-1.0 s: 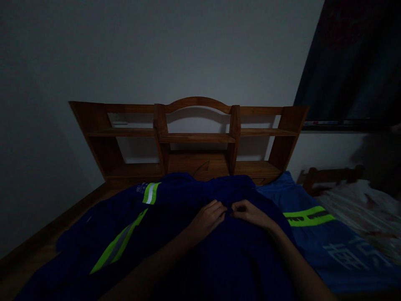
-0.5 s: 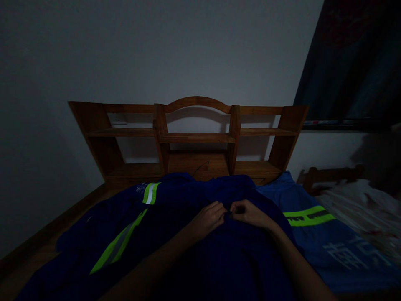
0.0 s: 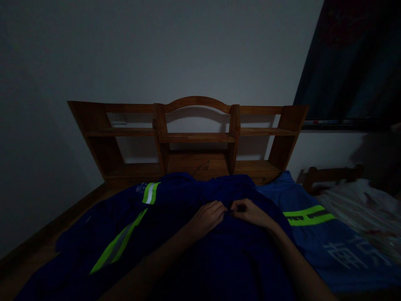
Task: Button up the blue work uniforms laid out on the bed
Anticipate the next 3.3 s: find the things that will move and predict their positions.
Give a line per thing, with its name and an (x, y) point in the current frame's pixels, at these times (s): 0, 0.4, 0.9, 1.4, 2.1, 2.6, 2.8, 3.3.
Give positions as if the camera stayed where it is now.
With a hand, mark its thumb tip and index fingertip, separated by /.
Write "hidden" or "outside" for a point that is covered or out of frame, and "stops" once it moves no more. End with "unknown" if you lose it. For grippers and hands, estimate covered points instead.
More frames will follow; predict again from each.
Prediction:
left hand: (225, 215)/(229, 214) (225, 218)/(228, 216) (223, 218)/(233, 212) (225, 219)/(229, 216) (218, 205)/(221, 202) (210, 196)/(211, 191) (210, 196)/(211, 192) (205, 201)/(208, 194)

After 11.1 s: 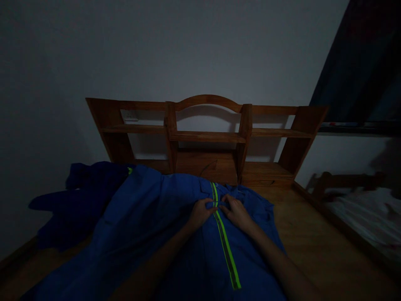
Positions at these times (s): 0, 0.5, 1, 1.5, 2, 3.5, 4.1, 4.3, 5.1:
lighter blue work jacket with neon stripes: (183, 234) (183, 239) (182, 241) (182, 242) (182, 244) (182, 245) (183, 243) (185, 241) (191, 241)
right hand: (222, 207)/(222, 204) (224, 203)/(221, 201) (223, 205)/(222, 201) (223, 207)/(220, 200) (224, 206)/(221, 199) (222, 207)/(220, 202) (225, 204)/(223, 199) (232, 200)/(233, 196) (223, 207)/(221, 204)

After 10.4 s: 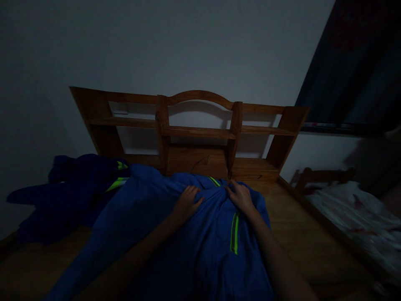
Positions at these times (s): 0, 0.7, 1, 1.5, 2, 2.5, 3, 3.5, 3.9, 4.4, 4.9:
lighter blue work jacket with neon stripes: (182, 232) (180, 231) (181, 232) (180, 233) (180, 233) (181, 233) (180, 233) (180, 234) (180, 233) (178, 233) (187, 226)
left hand: (203, 198)/(203, 194) (201, 204)/(198, 201) (201, 203)/(202, 201) (202, 204)/(203, 203) (201, 205)/(202, 204) (200, 202)/(201, 200) (197, 199)/(202, 200) (196, 201)/(202, 200) (195, 202)/(202, 202) (202, 203)/(203, 194) (199, 199)/(199, 194)
right hand: (227, 188)/(227, 186) (206, 200)/(206, 192) (206, 201)/(206, 199) (206, 204)/(207, 203) (206, 204)/(207, 203) (206, 201)/(207, 201) (206, 202)/(206, 201) (206, 202)/(208, 198) (206, 203)/(205, 200) (211, 199)/(211, 195) (226, 190)/(227, 187)

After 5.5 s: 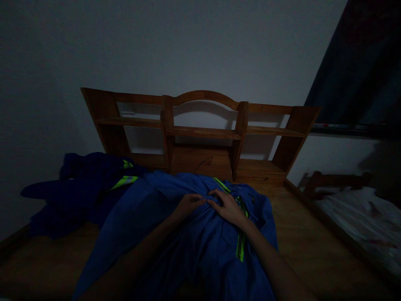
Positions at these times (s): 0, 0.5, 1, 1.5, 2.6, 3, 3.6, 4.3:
left hand: (206, 199)/(207, 203) (206, 201)/(207, 201) (204, 200)/(205, 198) (203, 199)/(204, 195) (203, 198)/(204, 195) (205, 199)/(205, 195) (202, 195)/(202, 190) (206, 201)/(202, 193)
right hand: (212, 201)/(209, 195) (212, 200)/(211, 197) (211, 200)/(210, 198) (211, 200)/(209, 198) (210, 201)/(208, 201) (211, 200)/(210, 201) (215, 196)/(214, 193) (226, 191)/(227, 189)

